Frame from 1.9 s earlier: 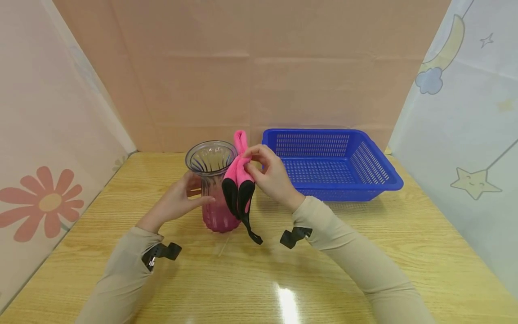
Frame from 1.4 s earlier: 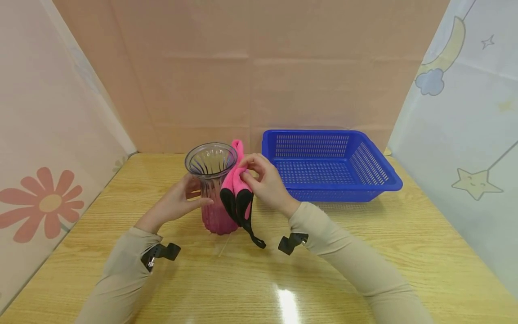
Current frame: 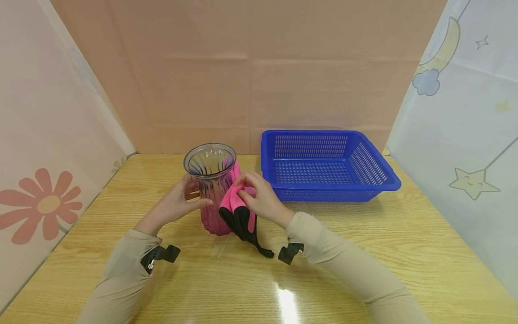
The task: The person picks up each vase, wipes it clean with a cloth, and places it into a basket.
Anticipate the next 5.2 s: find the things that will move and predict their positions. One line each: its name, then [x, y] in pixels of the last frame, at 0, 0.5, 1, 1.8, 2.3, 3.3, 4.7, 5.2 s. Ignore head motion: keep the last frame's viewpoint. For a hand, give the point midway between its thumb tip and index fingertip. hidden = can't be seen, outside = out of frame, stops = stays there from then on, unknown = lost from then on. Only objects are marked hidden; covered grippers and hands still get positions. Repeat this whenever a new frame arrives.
pink and black glove used as a cloth: [238, 204] [239, 206] [238, 204] [235, 193] [238, 184] [234, 196] [238, 209] [240, 212]
right hand: [239, 192] [240, 194] [240, 191] [239, 177] [245, 166] [237, 181] [241, 196] [243, 198]

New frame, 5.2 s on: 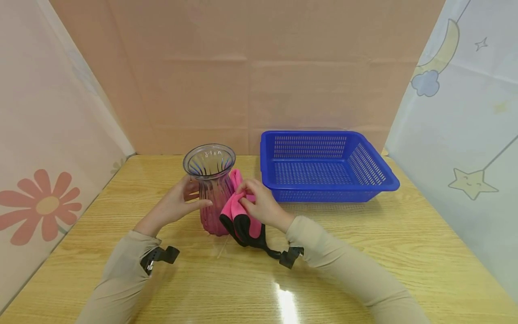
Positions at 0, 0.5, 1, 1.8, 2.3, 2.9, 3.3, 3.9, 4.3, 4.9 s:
pink and black glove used as a cloth: [240, 212] [240, 212] [237, 206] [235, 193] [237, 187] [238, 185] [238, 188] [236, 196] [237, 201] [239, 205]
right hand: [242, 199] [243, 199] [239, 192] [239, 177] [243, 169] [245, 167] [243, 171] [237, 181] [238, 188] [240, 193]

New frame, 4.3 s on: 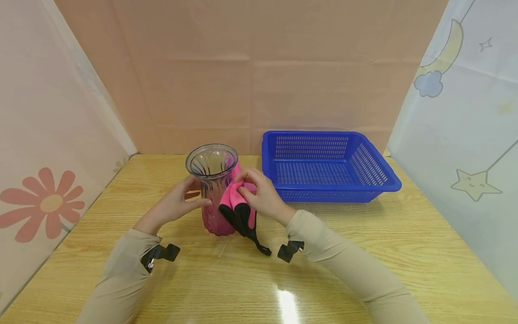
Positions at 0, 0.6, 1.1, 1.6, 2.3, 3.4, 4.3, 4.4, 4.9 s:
right hand: [240, 188] [241, 192] [242, 193] [242, 191] [242, 175] [239, 185] [243, 195] stops

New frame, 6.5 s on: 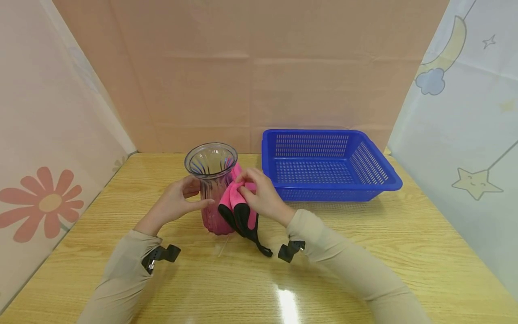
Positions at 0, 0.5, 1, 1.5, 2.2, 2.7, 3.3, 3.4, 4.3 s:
pink and black glove used as a cloth: [238, 201] [236, 192] [239, 183] [239, 184] [235, 194] [238, 201] stops
right hand: [240, 188] [241, 177] [247, 166] [247, 167] [239, 179] [239, 187] [242, 194] stops

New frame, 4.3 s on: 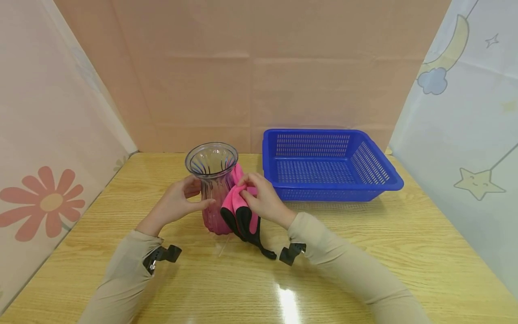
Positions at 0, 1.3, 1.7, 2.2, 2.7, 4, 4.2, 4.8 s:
pink and black glove used as a cloth: [240, 204] [241, 183] [240, 187] [238, 196] [239, 201] [241, 211] [240, 207] [239, 191]
right hand: [242, 191] [249, 165] [247, 170] [239, 181] [239, 188] [243, 197] [242, 193] [245, 174]

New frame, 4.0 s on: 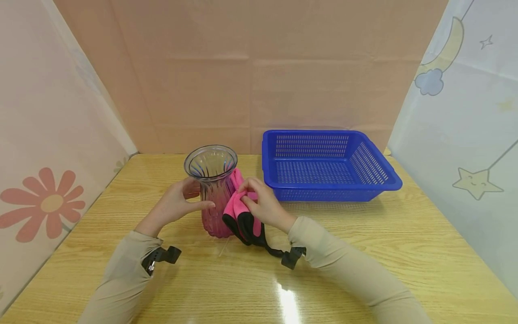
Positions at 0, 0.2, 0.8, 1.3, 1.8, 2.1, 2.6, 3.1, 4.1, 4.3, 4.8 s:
pink and black glove used as a cloth: [241, 211] [240, 207] [238, 191] [241, 185] [238, 195] [238, 199] [240, 206] [243, 212] [240, 207] [239, 201] [239, 191]
right hand: [243, 197] [242, 193] [244, 174] [248, 168] [241, 179] [239, 185] [241, 192] [245, 198] [242, 193] [241, 187] [245, 174]

